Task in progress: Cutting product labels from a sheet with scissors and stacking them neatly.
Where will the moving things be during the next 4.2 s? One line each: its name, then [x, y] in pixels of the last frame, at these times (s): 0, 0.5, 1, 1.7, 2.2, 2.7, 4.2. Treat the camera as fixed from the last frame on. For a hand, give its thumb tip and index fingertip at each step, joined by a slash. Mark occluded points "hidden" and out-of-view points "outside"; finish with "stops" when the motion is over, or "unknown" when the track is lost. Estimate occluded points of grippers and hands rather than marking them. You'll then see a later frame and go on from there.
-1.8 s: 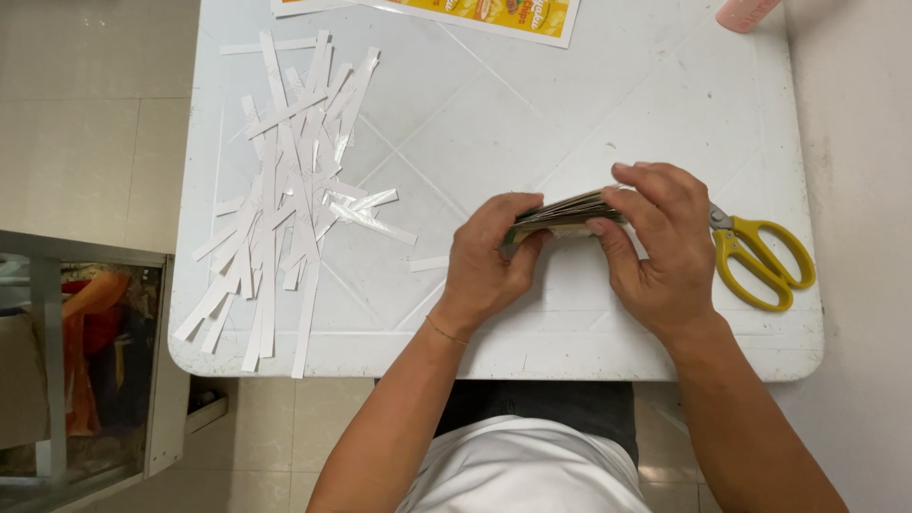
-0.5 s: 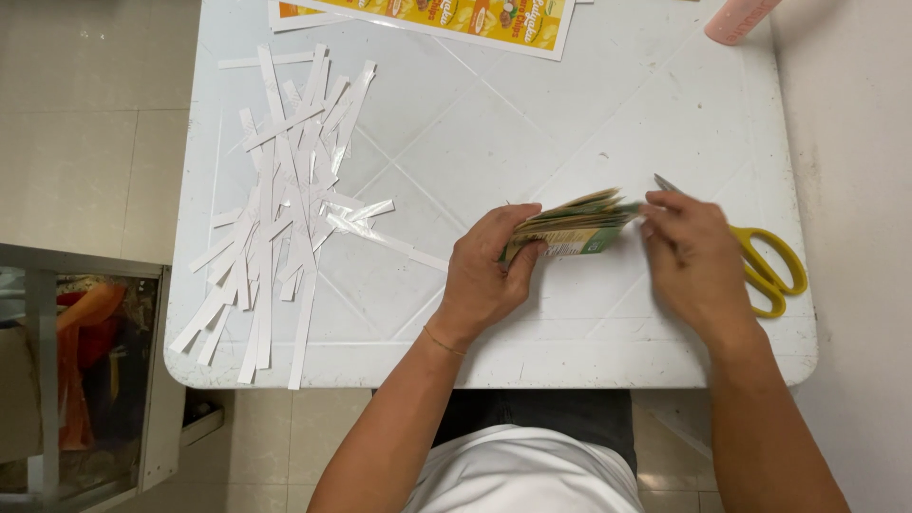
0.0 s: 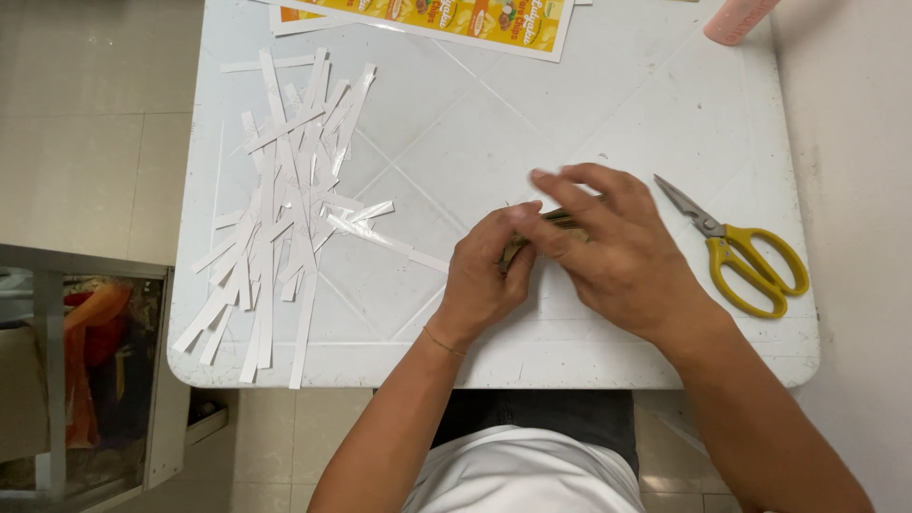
stack of yellow-green cut labels: [549, 225] [572, 221] [578, 226] stops
right hand: [561, 221]/[515, 211] [666, 187]/[659, 182] [641, 206]/[645, 170] [660, 221]/[675, 167] [652, 191]/[639, 180] [677, 196]/[666, 189] [656, 219]/[690, 158]

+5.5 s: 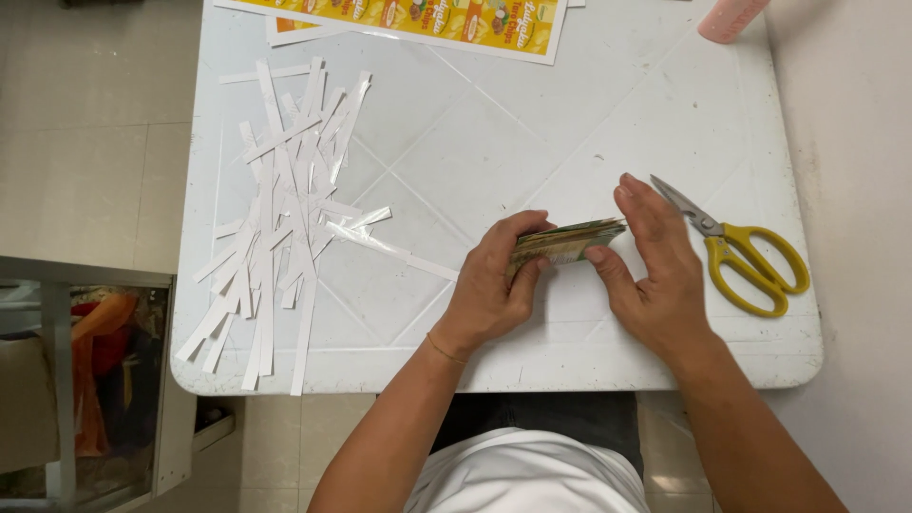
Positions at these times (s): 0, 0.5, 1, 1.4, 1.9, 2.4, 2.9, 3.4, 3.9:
stack of yellow-green cut labels: [567, 241] [564, 239] [559, 243] [570, 250] [575, 253] [574, 261] [569, 267] [567, 278] [567, 277]
left hand: [544, 256]/[545, 212] [540, 257]/[535, 215] [538, 256]/[535, 209] [542, 250]/[559, 213] [536, 275]/[553, 230] [502, 272]/[500, 211] [501, 270]/[517, 253] [407, 275]/[417, 242] [334, 244]/[311, 209]
right hand: [595, 248]/[617, 189] [662, 199]/[647, 195] [600, 252]/[592, 203] [606, 244]/[596, 215] [606, 268]/[618, 215] [618, 269]/[615, 240] [604, 276]/[619, 247] [596, 281]/[601, 266] [598, 282]/[605, 266]

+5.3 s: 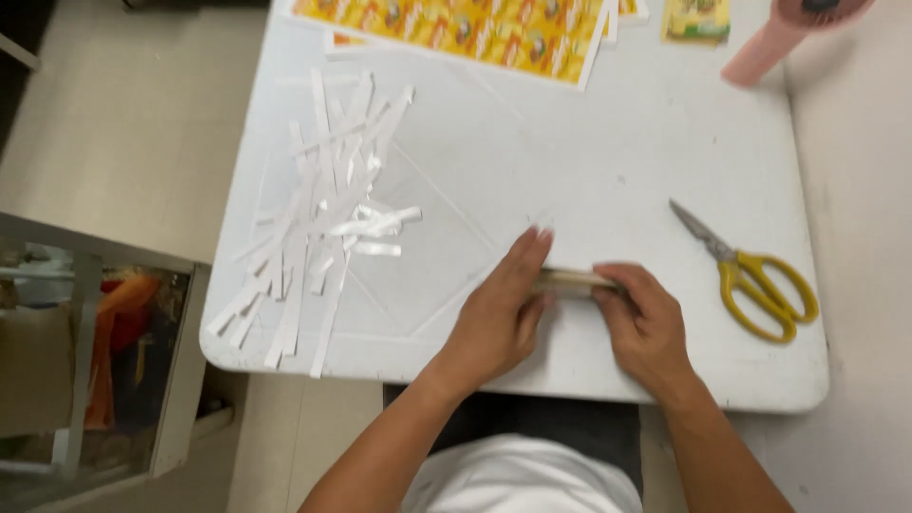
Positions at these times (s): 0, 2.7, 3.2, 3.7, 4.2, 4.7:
stack of yellow-green cut labels: [577, 282] [720, 132] outside outside outside outside
pile of white paper strips: [328, 217] [328, 217] [328, 217] [328, 217] [327, 192] [321, 192]
yellow printed label sheet: [456, 23] [456, 23] [456, 23] [456, 23] [456, 23] outside
right hand: [601, 290]/[601, 270] [677, 183]/[751, 124] [636, 34]/[691, 13] outside outside [543, 58]/[629, 5]

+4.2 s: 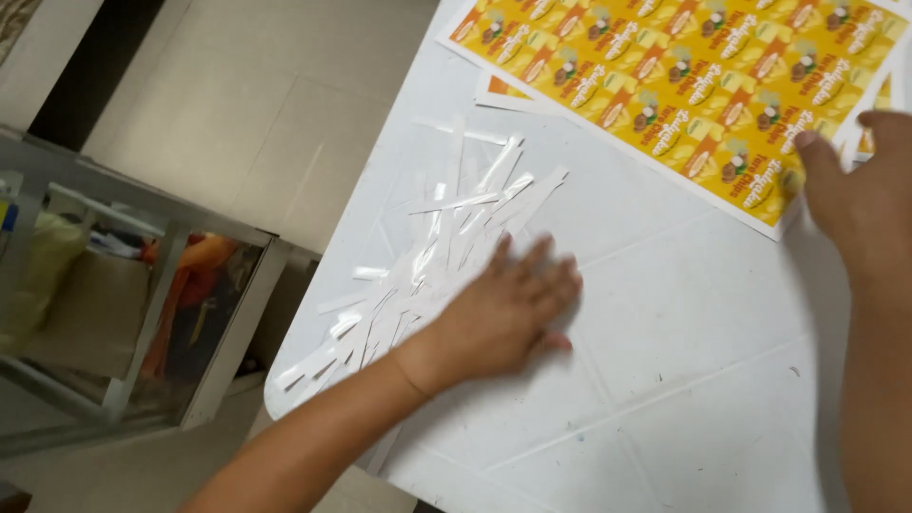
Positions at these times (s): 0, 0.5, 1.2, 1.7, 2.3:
yellow printed label sheet: [691, 64] [684, 62] [671, 65] [673, 70] [659, 72]
left hand: [568, 343]/[577, 282] [509, 319]/[495, 259] [520, 345]/[508, 293] [514, 339]/[506, 293] [514, 337]/[506, 291]
right hand: [807, 133]/[864, 115] [723, 189]/[862, 159] [771, 190]/[838, 181] [731, 204]/[833, 178] [728, 191]/[860, 157]

